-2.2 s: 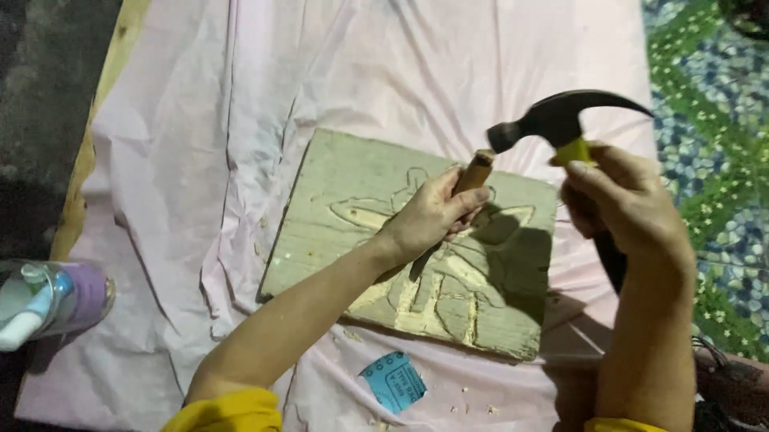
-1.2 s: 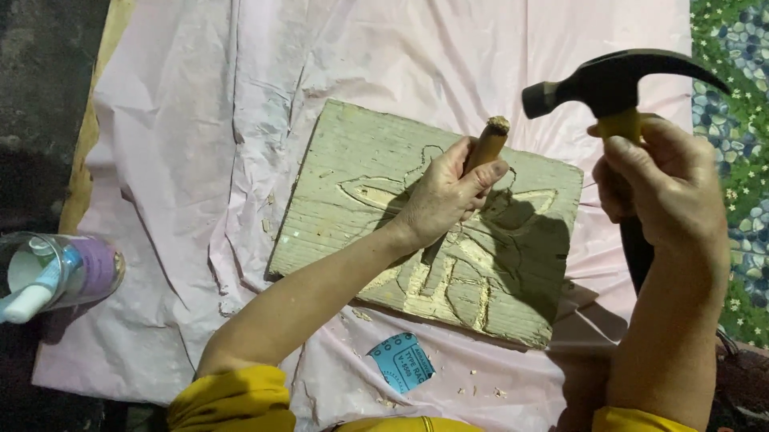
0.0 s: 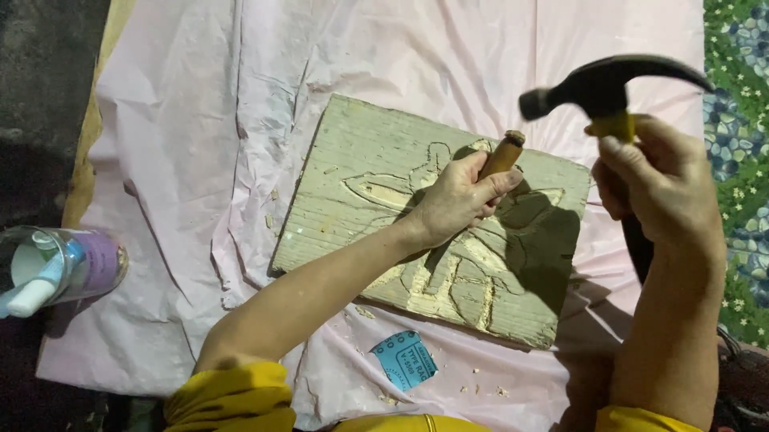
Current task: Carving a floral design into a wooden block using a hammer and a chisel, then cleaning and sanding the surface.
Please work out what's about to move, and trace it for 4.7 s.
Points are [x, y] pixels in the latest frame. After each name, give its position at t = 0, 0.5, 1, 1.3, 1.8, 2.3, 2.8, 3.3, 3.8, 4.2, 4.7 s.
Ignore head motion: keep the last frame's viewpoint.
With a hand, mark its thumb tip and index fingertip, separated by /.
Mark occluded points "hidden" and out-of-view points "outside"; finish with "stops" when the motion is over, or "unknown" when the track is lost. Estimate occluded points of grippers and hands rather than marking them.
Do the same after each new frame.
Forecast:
claw hammer with yellow and black handle: [613, 126] [638, 124] [625, 130] [638, 125] [624, 135] [626, 143] [644, 137] [625, 147] [661, 151] [637, 165] [632, 169]
wooden-handled chisel: [487, 180] [487, 171] [486, 175] [485, 175] [482, 179] [486, 185] [482, 181] [489, 188] [487, 187] [490, 197] [489, 195]
left hand: [515, 177]/[510, 183] [512, 173]/[512, 173] [515, 178]/[510, 179] [514, 178]/[510, 179] [512, 180]/[503, 182] [515, 191]/[513, 185] [510, 183]/[507, 185] [520, 190]/[518, 192] [510, 186]/[511, 195] [515, 207]/[512, 215] [515, 205]/[511, 210]
right hand: [606, 140]/[597, 130] [630, 142]/[619, 125] [624, 149]/[606, 134] [631, 145]/[616, 129] [617, 153]/[604, 137] [621, 163]/[602, 148] [635, 160]/[621, 141] [616, 169]/[602, 151] [647, 170]/[631, 153] [632, 188]/[611, 167] [628, 195]/[615, 176]

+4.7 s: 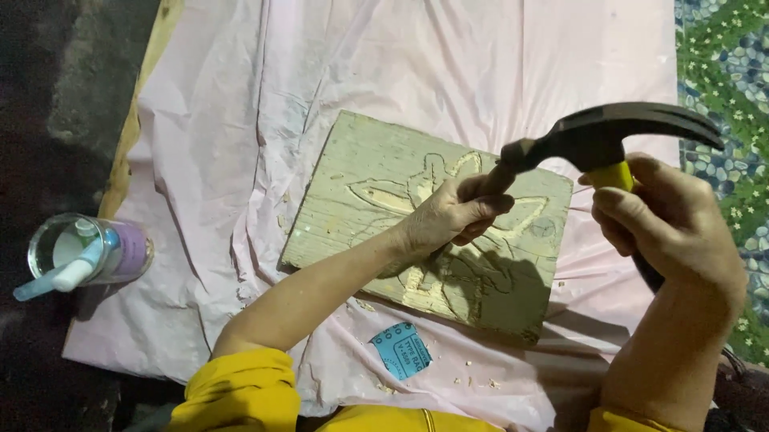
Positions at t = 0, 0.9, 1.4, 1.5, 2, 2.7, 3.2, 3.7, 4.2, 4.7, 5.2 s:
claw hammer with yellow and black handle: [609, 175] [633, 157] [623, 165] [623, 167] [617, 161] [618, 159] [602, 161] [625, 151] [597, 154] [595, 156] [603, 149]
wooden-handled chisel: [481, 198] [483, 199] [483, 198] [468, 192] [474, 188] [469, 182] [472, 188] [474, 187] [475, 187] [468, 186] [465, 175]
left hand: [504, 206]/[501, 212] [507, 201]/[499, 210] [502, 201]/[506, 202] [494, 184]/[490, 199] [495, 186]/[502, 190] [495, 176]/[490, 188] [499, 189]/[497, 195] [503, 184]/[495, 194] [504, 186]/[503, 193] [496, 187]/[492, 194] [496, 175]/[488, 186]
right hand: [606, 199]/[595, 183] [620, 176]/[610, 163] [620, 186]/[606, 168] [618, 186]/[605, 168] [613, 184]/[599, 171] [613, 178]/[603, 164] [602, 183]/[590, 168] [617, 168]/[604, 164] [591, 172]/[580, 168] [593, 177]/[582, 164] [594, 169]/[586, 160]

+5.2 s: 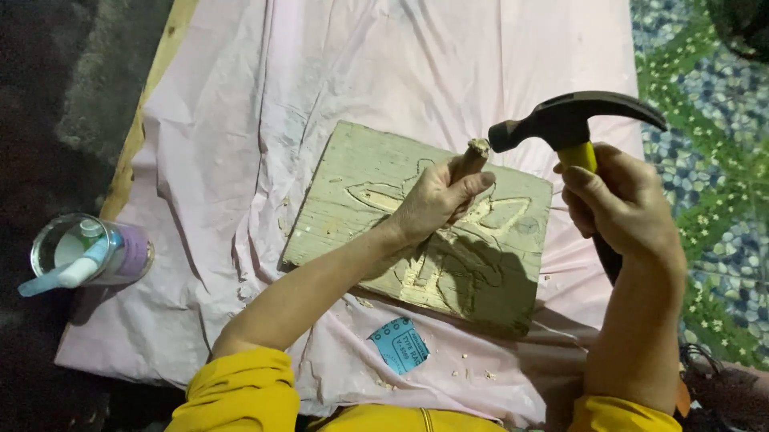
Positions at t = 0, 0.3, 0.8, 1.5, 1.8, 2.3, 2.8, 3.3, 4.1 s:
claw hammer with yellow and black handle: [577, 156] [577, 147] [576, 160] [547, 158] [579, 146] [559, 161] [579, 146] [555, 161] [583, 150]
right hand: [571, 173]/[564, 167] [572, 163]/[565, 159] [570, 177]/[562, 178] [544, 174]/[538, 170] [571, 157]/[565, 160] [555, 173]/[549, 175] [572, 161]/[566, 162] [552, 175]/[544, 172] [573, 161]/[567, 165]

